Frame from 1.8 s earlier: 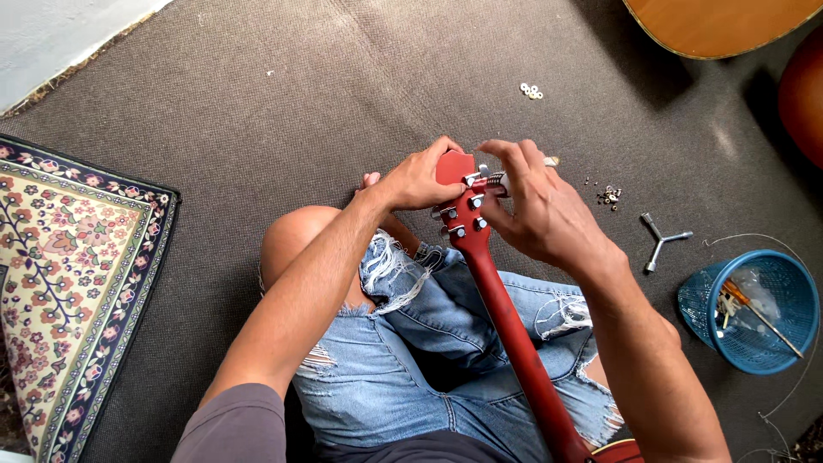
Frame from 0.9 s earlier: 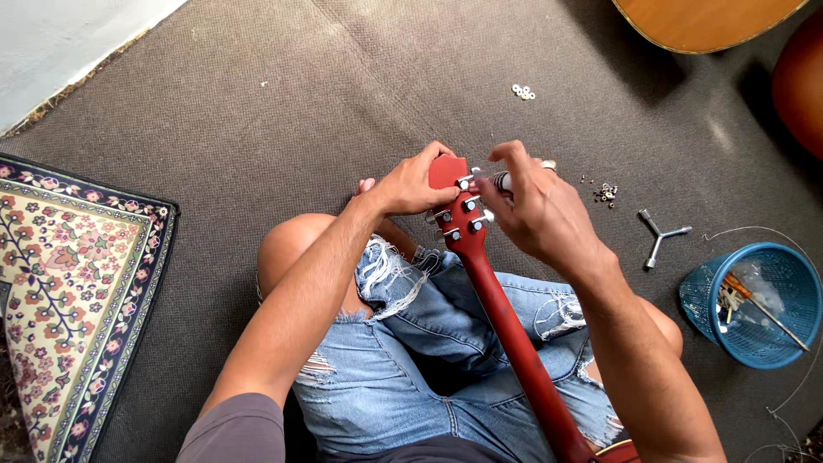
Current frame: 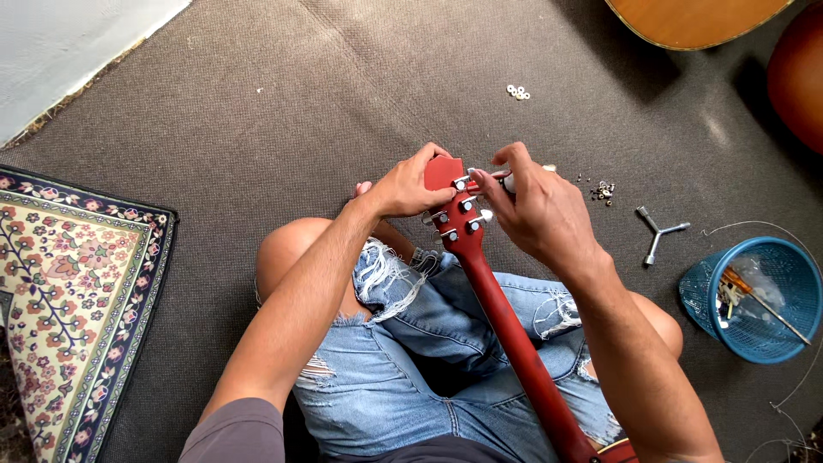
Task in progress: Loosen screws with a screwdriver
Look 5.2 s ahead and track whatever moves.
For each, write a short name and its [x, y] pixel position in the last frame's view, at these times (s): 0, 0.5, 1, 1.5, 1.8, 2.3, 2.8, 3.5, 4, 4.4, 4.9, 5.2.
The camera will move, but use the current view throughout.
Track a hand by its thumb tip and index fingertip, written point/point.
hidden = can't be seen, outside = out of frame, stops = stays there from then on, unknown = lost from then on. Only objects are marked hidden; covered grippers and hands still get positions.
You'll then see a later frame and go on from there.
red guitar: [499, 309] [501, 307] [501, 307] [500, 307] [500, 307] [499, 308] [499, 309] [499, 309] [499, 310] [505, 313] [512, 321] [514, 321]
stars-and-stripes screwdriver: [498, 183] [503, 181] [512, 182] [508, 182] [504, 185] [500, 185] [506, 178] [517, 181] [554, 171] [627, 179] [624, 192] [619, 192]
left hand: [454, 198]/[450, 162] [454, 196]/[450, 162] [455, 195]/[451, 161] [454, 196]/[449, 161] [455, 195]/[449, 162] [453, 196]/[448, 161] [453, 197]/[448, 161] [464, 192]/[450, 162] [457, 176]/[453, 161] stops
right hand: [482, 178]/[500, 165] [500, 177]/[515, 165] [515, 174]/[524, 168] [507, 174]/[520, 168] [497, 182]/[513, 167] [487, 190]/[504, 161] [507, 180]/[521, 160] [525, 169]/[531, 163] [570, 160]/[575, 155] [641, 174]/[650, 177] [638, 189]/[643, 194] [635, 188]/[639, 195]

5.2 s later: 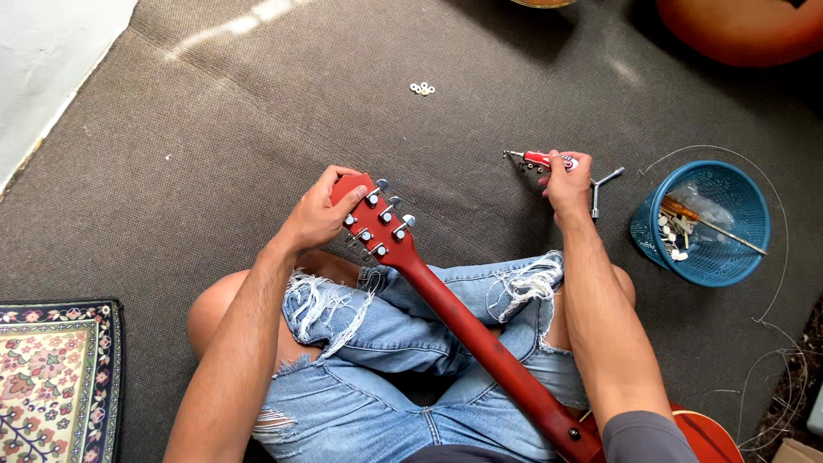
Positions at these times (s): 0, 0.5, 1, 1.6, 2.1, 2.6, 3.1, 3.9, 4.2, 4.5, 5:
red guitar: [459, 319] [459, 320] [460, 321] [457, 321] [451, 314] [443, 312] [443, 313] [441, 314] [444, 315] stops
stars-and-stripes screwdriver: [543, 159] [543, 163] [540, 167] [534, 179] [533, 144] [441, 161] [447, 164] [407, 180] [408, 182] [408, 184] [417, 197]
right hand: [555, 152]/[563, 157] [555, 154]/[561, 164] [553, 160]/[557, 171] [532, 187]/[548, 181] [535, 133]/[543, 131] [424, 170]/[420, 159] [418, 162]/[420, 162] [376, 191]/[380, 181] [377, 192]/[381, 181] [377, 193]/[382, 177] [395, 207]/[401, 191]

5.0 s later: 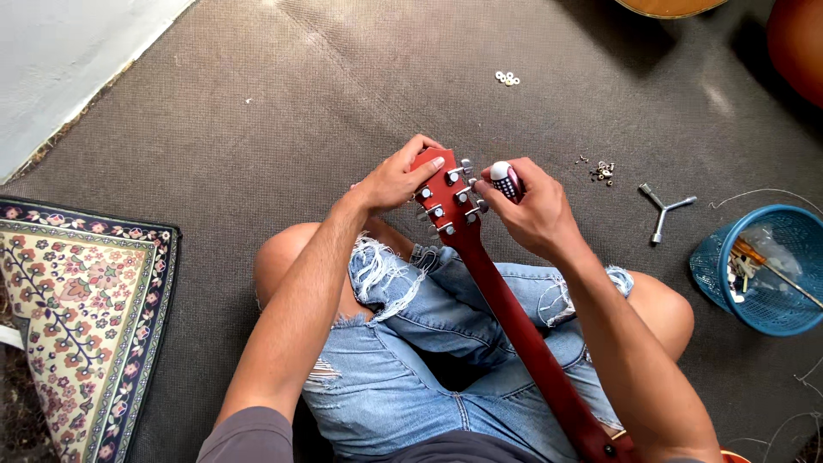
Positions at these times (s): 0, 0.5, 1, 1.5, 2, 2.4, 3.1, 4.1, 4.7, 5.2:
stars-and-stripes screwdriver: [505, 183] [490, 172] [472, 175] [460, 185] [458, 195] [444, 197] hidden [437, 200] [442, 190] [444, 188]
left hand: [443, 166]/[446, 157] [442, 164]/[443, 161] [441, 163]/[436, 166] [437, 162]/[436, 165] [437, 163]/[434, 166] [437, 166]/[433, 168] [434, 168]/[431, 171] [424, 187]/[426, 173] [430, 183]/[425, 172] [429, 180]/[424, 170]
right hand: [482, 188]/[489, 174] [463, 184]/[479, 159] [448, 181]/[466, 163] [439, 193]/[452, 165] [437, 201]/[448, 174] [427, 203]/[444, 190] [431, 212]/[436, 192] [427, 219]/[426, 186] [435, 199]/[440, 177] [437, 194]/[444, 174]

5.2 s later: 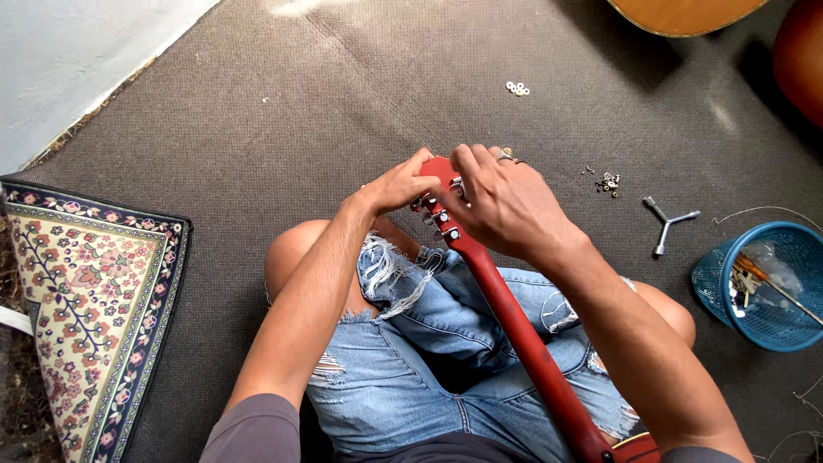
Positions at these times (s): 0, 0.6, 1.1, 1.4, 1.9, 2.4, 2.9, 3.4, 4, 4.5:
stars-and-stripes screwdriver: [458, 188] [460, 187] [461, 185] [460, 190] [467, 184] [467, 187] [466, 190] [470, 190] [473, 191] [476, 182]
left hand: [440, 181]/[435, 172] [444, 183]/[437, 174] [443, 181]/[438, 172] [445, 179]/[438, 171] [447, 177]/[438, 172] [448, 164]/[440, 171] stops
right hand: [450, 193]/[458, 174] [446, 195]/[465, 168] [446, 197]/[460, 168] [450, 203]/[462, 169] [456, 188]/[469, 166] [449, 195]/[468, 166] [453, 210]/[452, 170] [455, 200]/[458, 157] [460, 204]/[473, 165] [466, 198]/[480, 166]

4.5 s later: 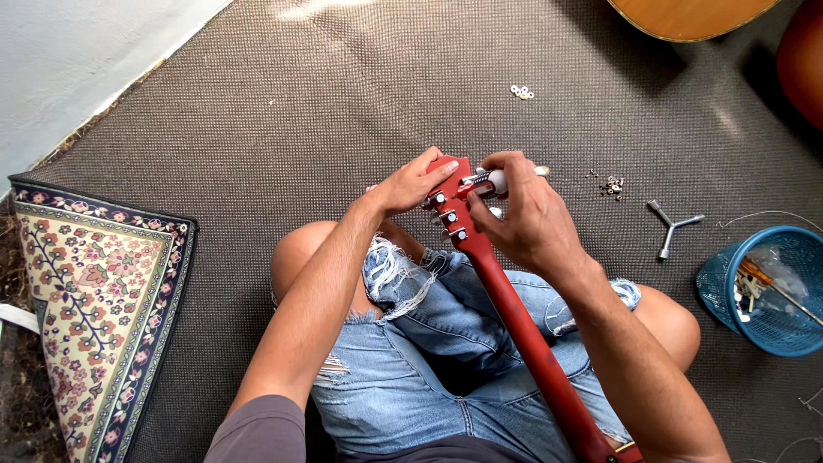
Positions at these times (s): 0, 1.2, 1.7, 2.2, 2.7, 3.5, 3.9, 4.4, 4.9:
stars-and-stripes screwdriver: [482, 184] [463, 201] [634, 160] [621, 184] [627, 190] [495, 203] [495, 204] [482, 217] [472, 223]
right hand: [472, 200]/[487, 169] [448, 209]/[454, 197] [602, 159]/[614, 152] [600, 186]/[609, 181] [613, 172]/[623, 168] [480, 198]/[493, 191] [481, 199]/[493, 196] [464, 218]/[467, 208] [456, 230]/[465, 210]

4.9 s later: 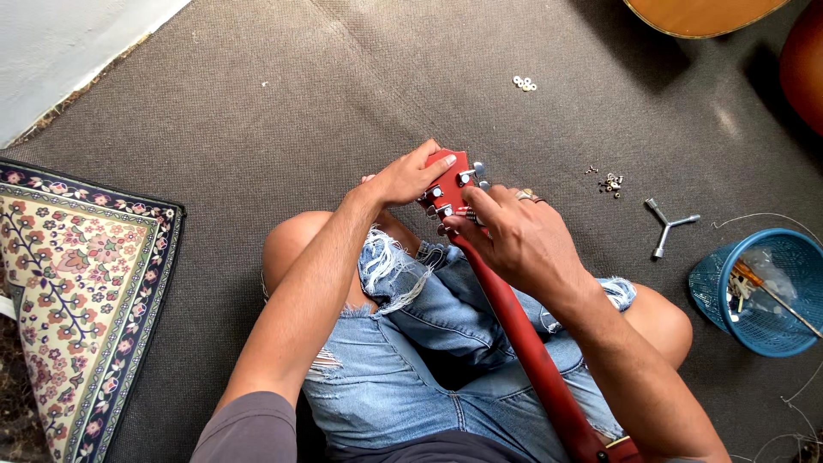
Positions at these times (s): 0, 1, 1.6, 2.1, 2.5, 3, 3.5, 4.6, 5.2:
stars-and-stripes screwdriver: [473, 216] [476, 214] [473, 216] [478, 217] [484, 213] [482, 213] [489, 211] [483, 209] [507, 191]
right hand: [457, 223]/[467, 203] [461, 215]/[478, 196] [464, 229]/[473, 207] [465, 235]/[473, 193] [462, 217]/[481, 188] [465, 232]/[475, 190] [473, 206]/[491, 183] [467, 225]/[477, 177] [486, 196]/[501, 182]

